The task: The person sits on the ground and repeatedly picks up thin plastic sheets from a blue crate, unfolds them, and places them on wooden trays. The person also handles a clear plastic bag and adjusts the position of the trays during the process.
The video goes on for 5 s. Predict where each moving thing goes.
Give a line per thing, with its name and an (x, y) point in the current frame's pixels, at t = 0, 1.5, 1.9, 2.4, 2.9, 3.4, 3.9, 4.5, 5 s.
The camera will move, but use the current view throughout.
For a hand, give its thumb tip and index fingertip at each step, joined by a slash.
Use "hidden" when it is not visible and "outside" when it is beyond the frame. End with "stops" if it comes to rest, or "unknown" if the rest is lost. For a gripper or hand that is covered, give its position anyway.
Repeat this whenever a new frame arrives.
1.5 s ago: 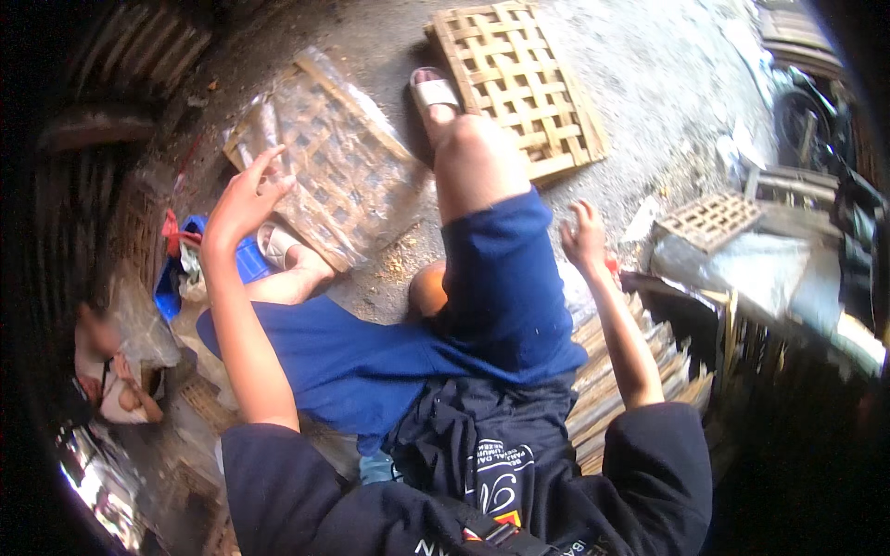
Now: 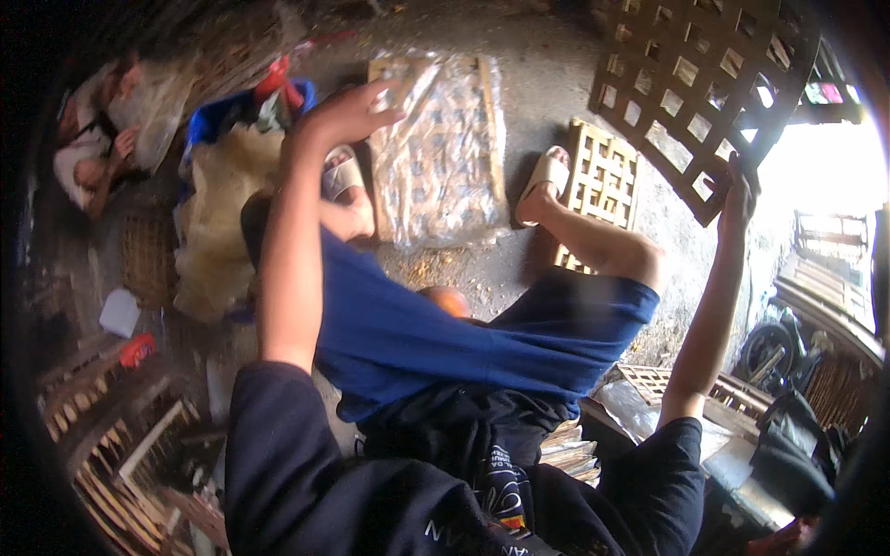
woven bamboo tray: (702, 90) (432, 151) stops
thin translucent plastic sheet: hidden hidden hidden (229, 218) (174, 233) (332, 87) (589, 182) (621, 185) (635, 139)
left hand: (403, 115)/(395, 82) (274, 89)/(274, 77) (267, 217)/(248, 218) (243, 235)/(229, 247) (129, 212)/(122, 194) outside (581, 124)/(604, 112) (636, 142)/(649, 140) (671, 115)/(683, 109)
right hand: (732, 162)/(730, 150) (511, 184)/(500, 161) (539, 179)/(535, 152) (521, 179)/(518, 154) (521, 174)/(517, 149) (527, 164)/(535, 121) (585, 169)/(590, 134) (604, 196)/(626, 160) (624, 159)/(637, 148)

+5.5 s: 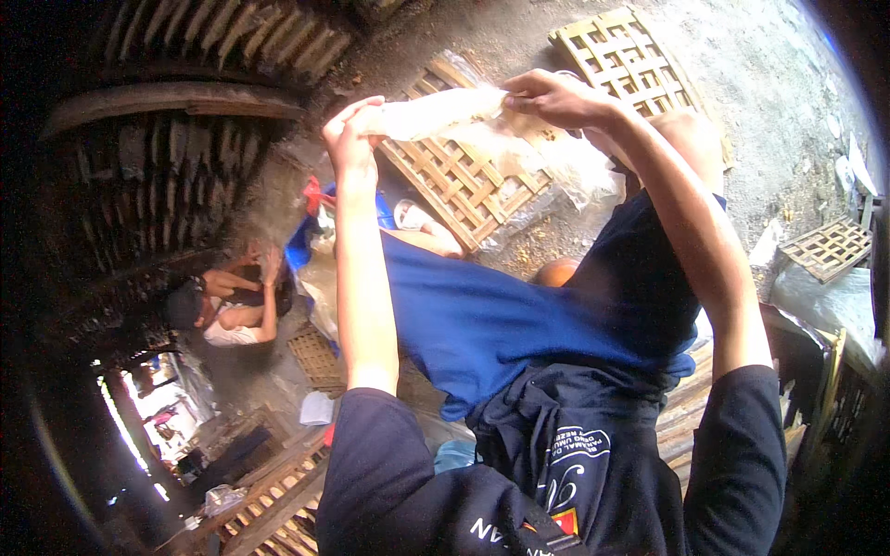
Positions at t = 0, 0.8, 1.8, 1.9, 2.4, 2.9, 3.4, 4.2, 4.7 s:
thin translucent plastic sheet: (473, 122) (527, 180) (478, 194) (477, 194) (461, 177) (492, 220) (492, 236) (510, 215) (502, 220)
left hand: (369, 108)/(378, 97) (490, 132)/(482, 140) (463, 132)/(463, 142) (468, 133)/(465, 151) (412, 147)/(423, 166) (472, 174)/(489, 185) (487, 181)/(503, 194) (505, 176)/(510, 187) (516, 176)/(507, 151)
right hand: (502, 104)/(497, 93) (561, 176)/(540, 126) (523, 144)/(519, 118) (520, 146)/(519, 118) (553, 155)/(555, 138) (536, 157)/(545, 134) (522, 183)/(536, 158) (556, 182)/(562, 161) (533, 179)/(534, 167)

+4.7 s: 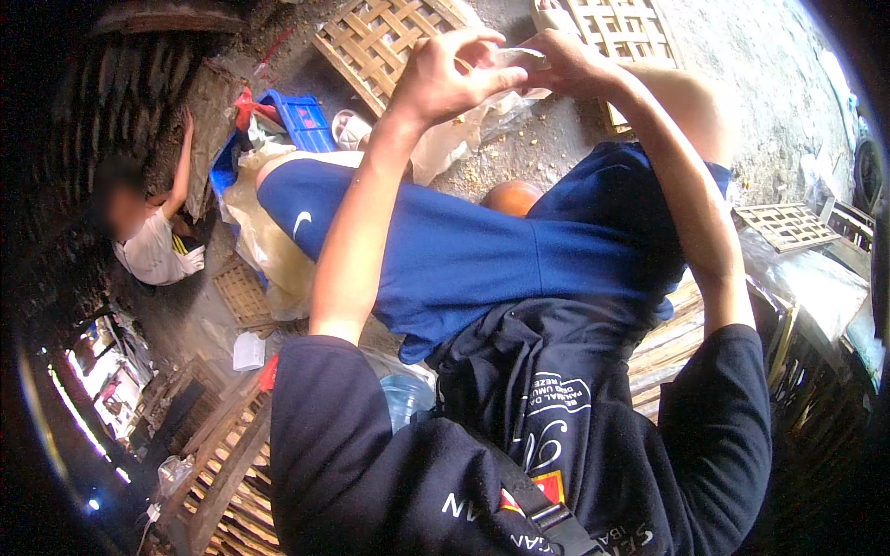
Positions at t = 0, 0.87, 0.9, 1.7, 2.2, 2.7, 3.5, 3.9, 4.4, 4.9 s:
thin translucent plastic sheet: (476, 118) (466, 98) (465, 98) (482, 144) (481, 129) (406, 90) (404, 92) (425, 92) (504, 93) (534, 70)
left hand: (508, 67)/(499, 41) (450, 25)/(458, 32) (455, 28)/(463, 35) (505, 81)/(512, 86) (487, 59)/(501, 57) (279, 35)/(319, 31) (255, 51)/(284, 49) (261, 97)/(265, 99) (481, 90)/(467, 48) (459, 68)/(460, 61)
right hand: (516, 80)/(515, 70) (525, 79)/(537, 61) (520, 84)/(534, 63) (515, 90)/(516, 70) (506, 76)/(503, 58) (574, 59)/(576, 48) (564, 70)/(564, 60) (618, 67)/(613, 56) (522, 67)/(526, 58) (584, 26)/(572, 14)

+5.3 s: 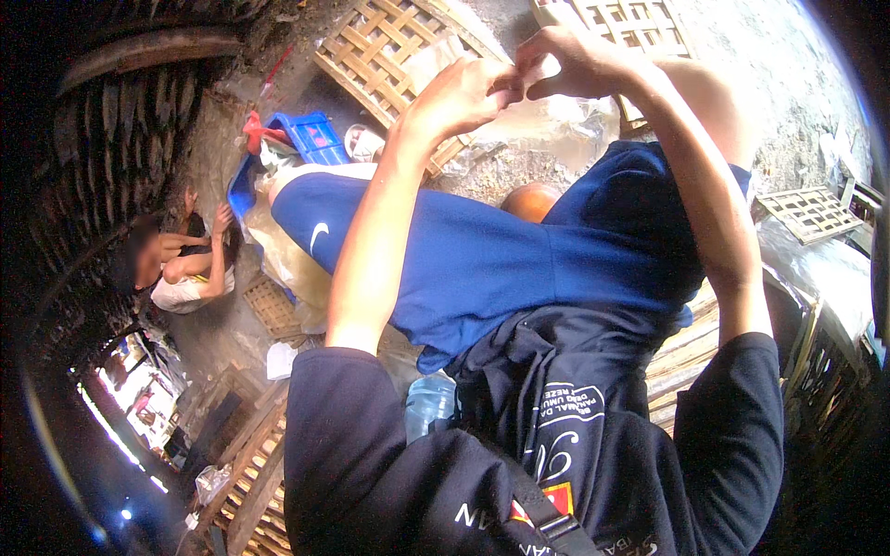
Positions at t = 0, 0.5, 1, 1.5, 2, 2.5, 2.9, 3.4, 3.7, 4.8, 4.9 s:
thin translucent plastic sheet: (535, 114) (522, 129) (527, 104) (486, 124) (478, 103) (445, 90) (474, 117) (465, 118) (472, 125) (484, 95) (474, 102)
left hand: (508, 97)/(515, 87) (503, 95)/(510, 90) (463, 86)/(460, 89) (511, 67)/(508, 44) (419, 70)/(453, 57) (359, 61)/(369, 56) (501, 68)/(480, 19) (435, 63)/(451, 45) (415, 62)/(439, 34) (451, 68)/(454, 77) (445, 65)/(450, 76)
right hand: (536, 88)/(523, 63) (552, 93)/(545, 81) (573, 68)/(569, 55) (517, 68)/(512, 39) (546, 47)/(543, 46) (585, 54)/(576, 15) (518, 58)/(534, 19) (535, 90)/(507, 30) (502, 79)/(483, 44) (497, 80)/(495, 50) (505, 85)/(503, 63)

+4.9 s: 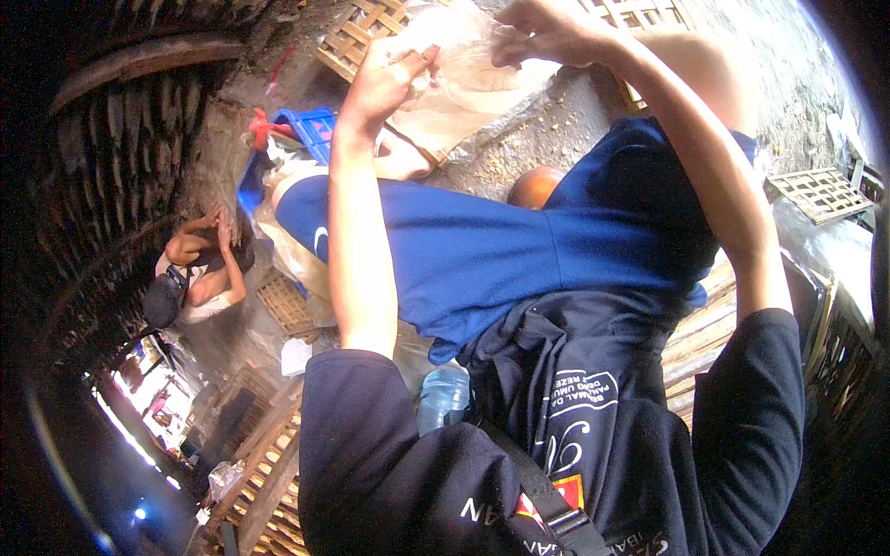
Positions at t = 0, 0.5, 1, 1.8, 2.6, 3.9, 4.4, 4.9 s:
thin translucent plastic sheet: (470, 81) (477, 97) (461, 88) (418, 72) (490, 79) (475, 82) (485, 86) (470, 92)
left hand: (438, 46)/(445, 57) (471, 70)/(487, 77) (438, 54)/(453, 54) (352, 36)/(369, 37) (465, 65)/(430, 10) (439, 28)/(444, 29) (441, 37)/(449, 40) (395, 28)/(413, 32)
right hand: (500, 62)/(498, 43) (519, 87)/(521, 52) (520, 85)/(525, 63) (525, 68)/(530, 58) (517, 47)/(505, 38) (520, 34)/(521, 33) (567, 73)/(552, 47) (552, 56)/(566, 57)

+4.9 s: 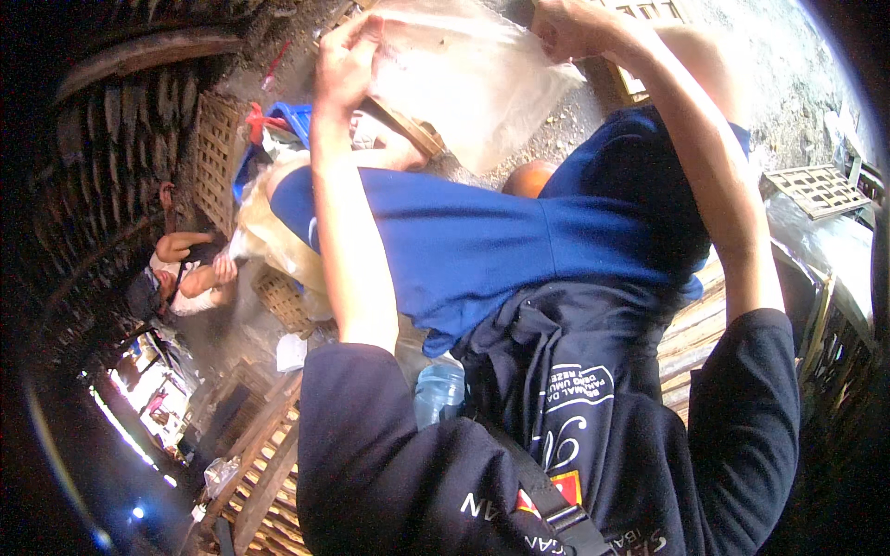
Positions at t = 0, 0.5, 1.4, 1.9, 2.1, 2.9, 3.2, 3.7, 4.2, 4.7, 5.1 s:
thin translucent plastic sheet: (462, 83) (449, 63) (492, 154) (443, 68) (424, 61) (416, 46) (417, 46) (422, 59) (425, 58) (431, 61) (433, 66)
left hand: (387, 19)/(405, 24) (343, 27)/(383, 27) (446, 179)/(473, 183) (346, 66)/(367, 75) (333, 57)/(349, 64) (423, 100)/(391, 100) (441, 114)/(414, 126) (450, 131)/(437, 134) (437, 106)/(436, 76) stops
right hand: (544, 47)/(558, 49) (560, 52)/(530, 19) (562, 78)/(544, 71) outside outside (479, 21)/outside (506, 44)/(509, 39) (513, 49)/(506, 34) (476, 93)/(456, 73) (477, 114)/(458, 100) (526, 203)/(527, 200)

